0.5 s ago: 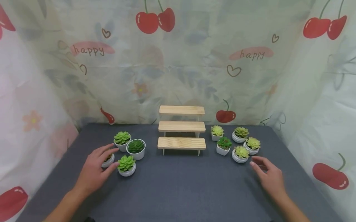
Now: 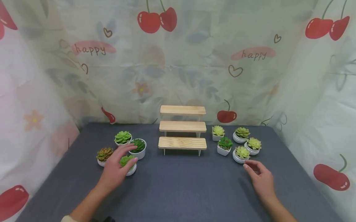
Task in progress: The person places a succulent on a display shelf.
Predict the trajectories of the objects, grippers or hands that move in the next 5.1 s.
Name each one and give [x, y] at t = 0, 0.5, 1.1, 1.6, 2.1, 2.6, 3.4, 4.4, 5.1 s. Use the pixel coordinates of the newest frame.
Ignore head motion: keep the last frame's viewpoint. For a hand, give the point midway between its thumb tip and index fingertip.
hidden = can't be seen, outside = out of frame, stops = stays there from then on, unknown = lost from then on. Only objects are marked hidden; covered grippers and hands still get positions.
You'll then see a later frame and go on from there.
dark green succulent in square white pot: [224, 146] [224, 146] [224, 146] [225, 145] [223, 144] [221, 143] [219, 140] [212, 111] [197, 103]
left hand: [139, 151] [155, 149] [161, 145] [163, 142] stops
right hand: [242, 160] [233, 158] [226, 153] [225, 147] [222, 143] [221, 143] [219, 140] [214, 111] [201, 103]

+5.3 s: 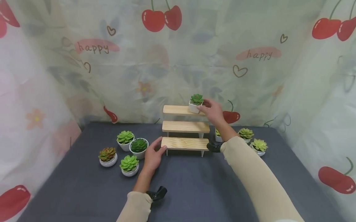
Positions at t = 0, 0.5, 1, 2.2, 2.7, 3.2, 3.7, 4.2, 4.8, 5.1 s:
dark green succulent in square white pot: [195, 104] [190, 103] stops
right hand: [200, 103] [193, 102] [191, 101] [208, 110] [220, 125] [243, 137] [256, 148] [257, 156] [249, 155] [248, 154]

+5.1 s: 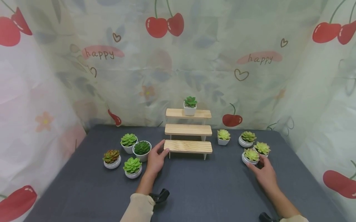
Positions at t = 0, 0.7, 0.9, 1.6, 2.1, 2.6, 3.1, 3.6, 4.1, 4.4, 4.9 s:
pale green succulent in round white pot: [250, 157] [246, 156] [243, 156] [231, 151] [224, 138] [220, 126] [216, 114] [214, 112] [209, 110] [207, 109] [205, 109]
right hand: [251, 157] [245, 155] [242, 154] [230, 148] [223, 137] [219, 124] [216, 113] [214, 110] [210, 109] [208, 108] [206, 108]

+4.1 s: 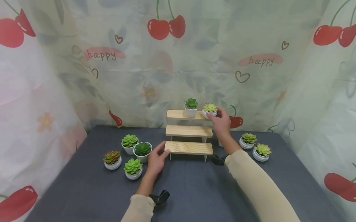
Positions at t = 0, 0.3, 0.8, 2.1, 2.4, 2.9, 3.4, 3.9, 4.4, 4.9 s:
right hand: [210, 110] [209, 109] [207, 109] [216, 116] [220, 121] [222, 126] [223, 132] [222, 135] [223, 136] [223, 138]

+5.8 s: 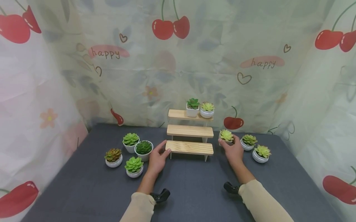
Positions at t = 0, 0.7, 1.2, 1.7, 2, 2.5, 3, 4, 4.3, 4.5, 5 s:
pale green succulent in square white pot: [226, 138] [221, 131] [213, 129] [208, 128] [205, 127] [199, 126] [196, 126] stops
right hand: [224, 136] [219, 130] [212, 128] [209, 128] [207, 127] [202, 127] [198, 127] [201, 129] [210, 130] [216, 131] [234, 135]

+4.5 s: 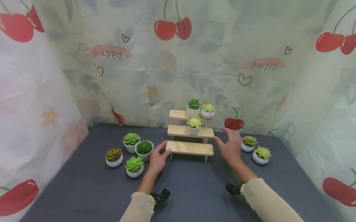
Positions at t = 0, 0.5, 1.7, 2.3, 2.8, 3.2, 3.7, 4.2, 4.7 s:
pale green succulent in round white pot: [261, 155] [261, 155] [262, 155] [261, 155] [258, 155] [253, 155] [246, 155] [239, 153] [232, 147]
right hand: [216, 131] [234, 136] [260, 148] [261, 153] [257, 153] [252, 154] [245, 153] [238, 152] [231, 145]

